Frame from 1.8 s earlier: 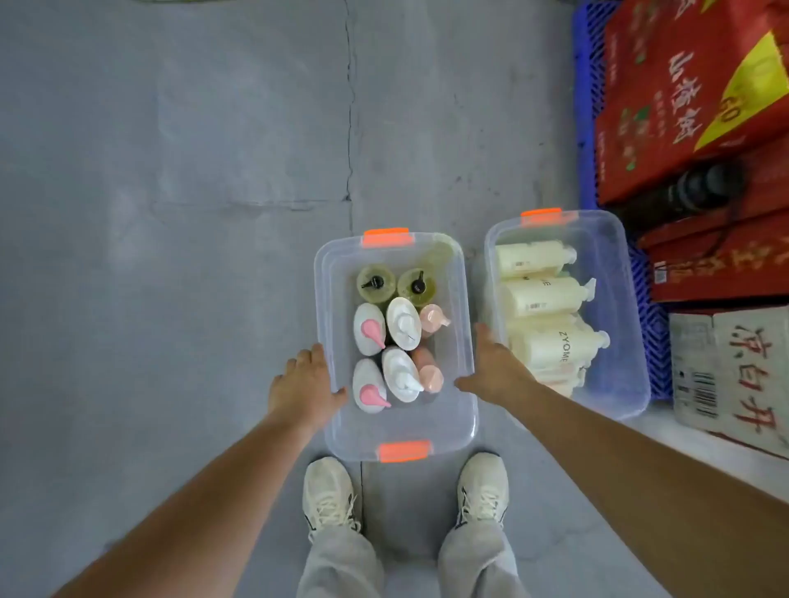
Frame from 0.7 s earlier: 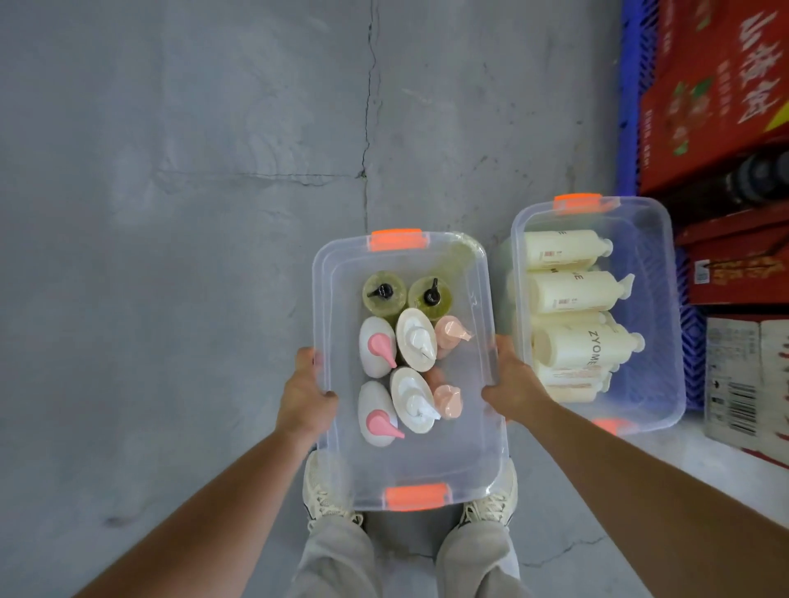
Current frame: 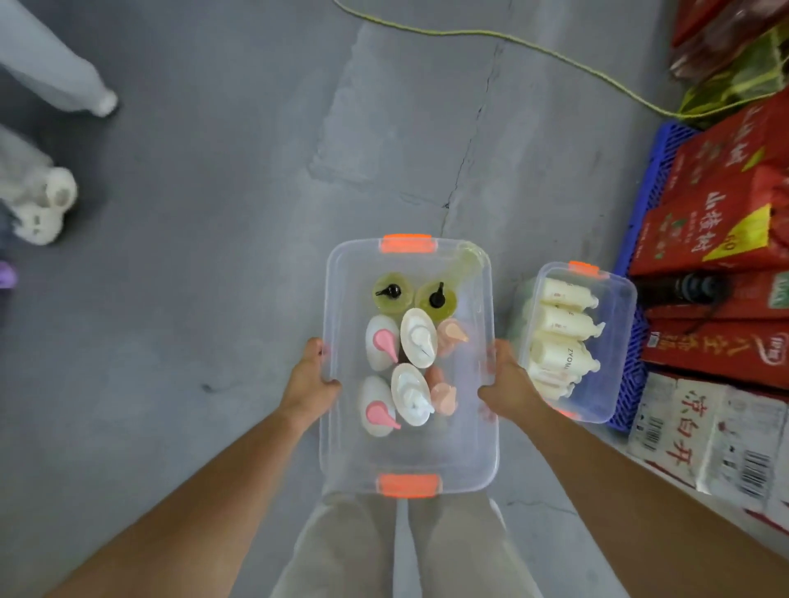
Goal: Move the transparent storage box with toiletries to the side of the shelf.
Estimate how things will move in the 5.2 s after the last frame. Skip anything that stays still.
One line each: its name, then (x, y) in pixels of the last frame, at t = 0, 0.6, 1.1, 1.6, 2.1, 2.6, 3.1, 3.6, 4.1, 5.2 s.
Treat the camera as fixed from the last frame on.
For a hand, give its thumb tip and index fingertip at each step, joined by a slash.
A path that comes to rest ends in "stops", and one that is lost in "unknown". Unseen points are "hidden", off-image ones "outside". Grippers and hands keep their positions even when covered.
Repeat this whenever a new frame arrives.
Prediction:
clear storage box with assorted pump bottles: (409, 364) (262, 426) outside outside outside outside outside outside outside outside
white Olay pump bottle with pink flower: (411, 395) (277, 459) outside outside outside outside outside outside outside outside
white Olay pump bottle with green leaf: (418, 338) (261, 386) (95, 560) outside outside outside outside outside outside outside
left hand: (332, 384)/(331, 352) (213, 502)/(186, 471) outside outside outside outside outside outside outside outside
right hand: (489, 390)/(488, 352) (357, 380)/(331, 351) (167, 510)/(132, 495) outside outside outside outside outside outside outside

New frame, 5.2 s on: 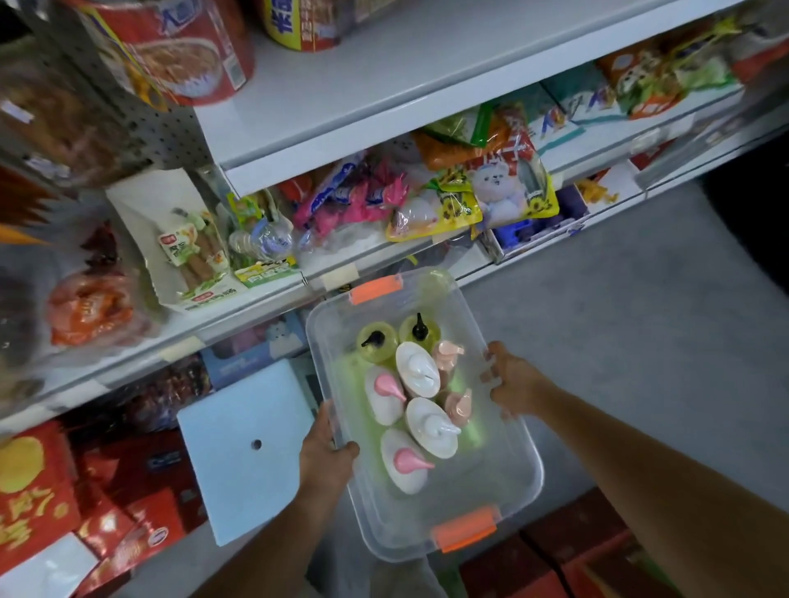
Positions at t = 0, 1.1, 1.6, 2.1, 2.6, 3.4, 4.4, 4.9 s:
clear storage box with assorted pump bottles: (422, 411) (389, 426) (389, 426) (389, 426) hidden hidden hidden hidden
white Olay pump bottle with pink flower: (432, 428) (398, 457) (398, 457) (398, 457) hidden hidden hidden hidden
left hand: (362, 439)/(334, 398) (339, 418)/(321, 403) (225, 378)/(198, 360) outside unknown
right hand: (502, 390)/(485, 364) (479, 386)/(493, 361) (319, 332)/(338, 301) outside unknown

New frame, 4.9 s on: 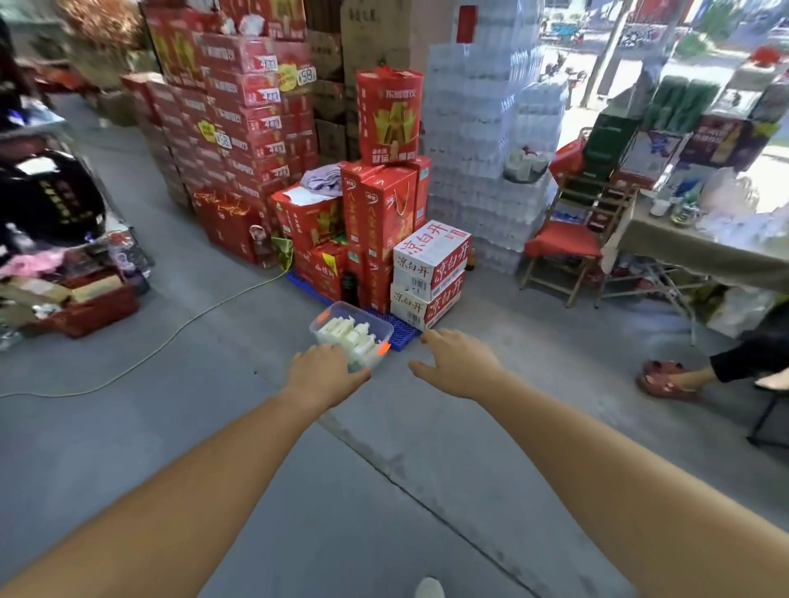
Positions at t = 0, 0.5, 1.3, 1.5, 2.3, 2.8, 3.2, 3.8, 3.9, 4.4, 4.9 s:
clear storage box with cream ZYOME bottles: (353, 337) (353, 337) (353, 337) (353, 337) (353, 337) (353, 337) (352, 337) (354, 336) (355, 333) (346, 303) (324, 297)
left hand: (367, 367)/(341, 366) (376, 254)/(356, 260) (338, 222)/(324, 232) (333, 229)/(314, 236) (339, 296)/(321, 302) (340, 326)/(320, 328) (341, 337)/(327, 343) (337, 340)/(326, 336) (336, 336)/(325, 334) (323, 307)/(307, 307) (316, 306)/(293, 312)
right hand: (409, 362)/(426, 346) (405, 245)/(417, 246) (364, 211)/(363, 207) (356, 215)/(351, 210) (360, 278)/(354, 274) (366, 307)/(359, 302) (371, 319)/(362, 310) (369, 316)/(359, 309) (369, 312)/(359, 306) (357, 276)/(347, 274) (324, 261)/(305, 265)

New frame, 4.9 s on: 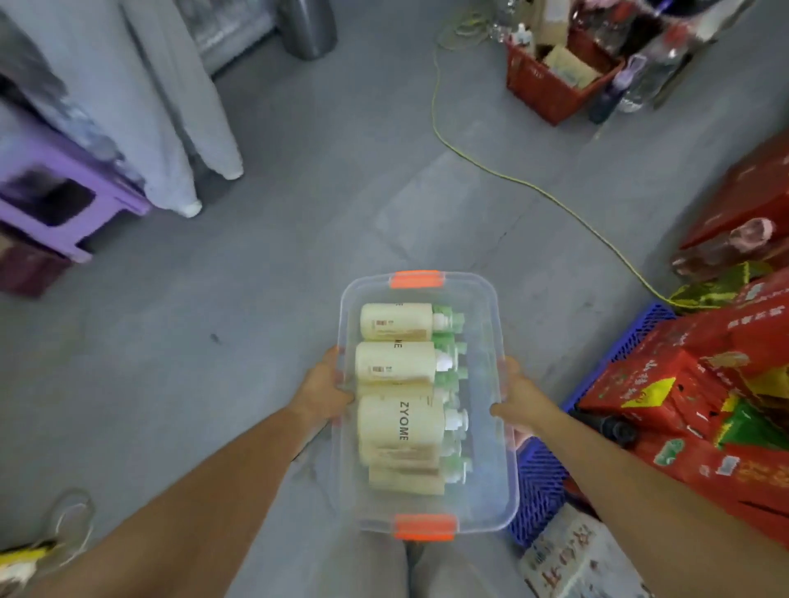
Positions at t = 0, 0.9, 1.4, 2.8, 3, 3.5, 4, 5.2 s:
clear storage box with cream ZYOME bottles: (424, 402) (107, 472) outside outside outside outside outside outside
left hand: (350, 396)/(347, 350) (10, 555)/outside outside outside outside outside outside outside
right hand: (496, 409)/(495, 362) (119, 405)/(104, 383) outside outside outside outside outside outside

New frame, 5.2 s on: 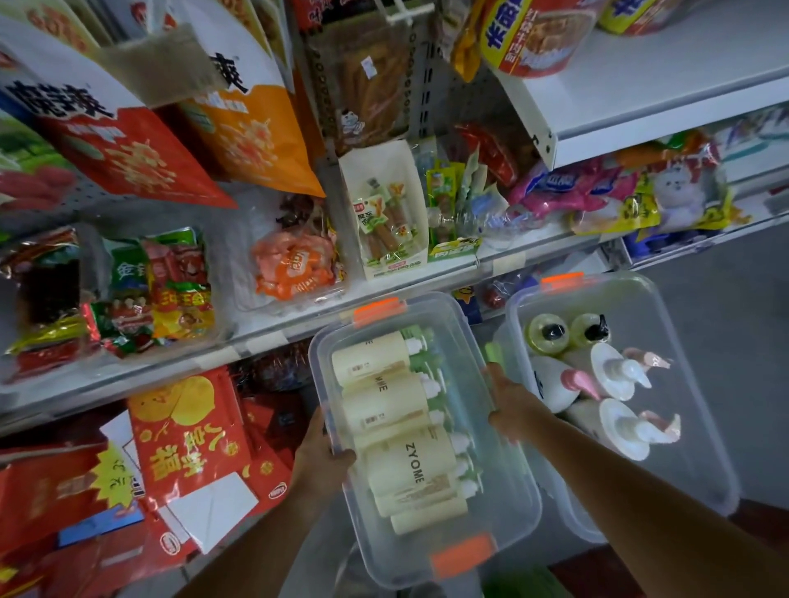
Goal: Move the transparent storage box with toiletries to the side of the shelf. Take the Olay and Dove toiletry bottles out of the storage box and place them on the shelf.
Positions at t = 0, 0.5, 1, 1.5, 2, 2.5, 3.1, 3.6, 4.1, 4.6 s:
left hand: (349, 456)/(324, 401) (348, 437)/(340, 415) (412, 354)/(389, 329) (554, 349)/(513, 314) (649, 312)/(588, 273) (680, 292)/(606, 245) (681, 314)/(595, 301) (671, 432)/(576, 419) (738, 481)/(641, 503) (707, 457)/(645, 471)
right hand: (498, 415)/(484, 372) (502, 415)/(507, 385) (633, 384)/(638, 363) (784, 396)/(783, 359) outside outside outside/(756, 243) (750, 340)/(688, 308) (728, 362)/(668, 346) (650, 347)/(610, 359)

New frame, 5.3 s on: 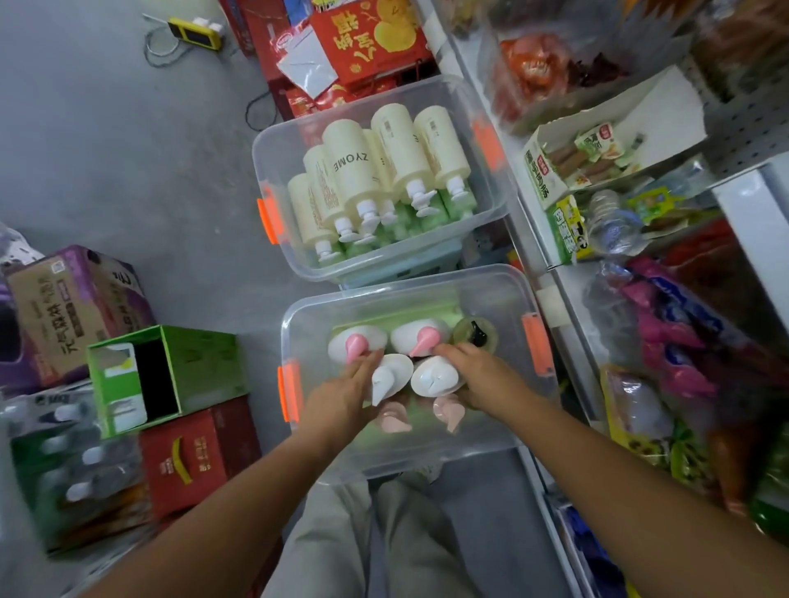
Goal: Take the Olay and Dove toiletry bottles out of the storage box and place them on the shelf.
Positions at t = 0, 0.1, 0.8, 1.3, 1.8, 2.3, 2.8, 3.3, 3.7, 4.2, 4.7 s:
white Olay pump bottle with pink flower: (388, 377) (388, 377) (374, 379) (375, 350) (369, 67) hidden hidden hidden hidden hidden hidden
white Olay pump bottle with green leaf: (436, 376) (435, 376) (451, 373) (533, 339) outside hidden hidden hidden hidden hidden hidden
left hand: (387, 402)/(378, 348) (393, 402)/(381, 347) (387, 408)/(377, 349) (379, 385)/(364, 306) outside unknown
right hand: (449, 399)/(432, 349) (447, 397)/(431, 349) (452, 394)/(442, 345) (537, 373)/(542, 281) outside unknown

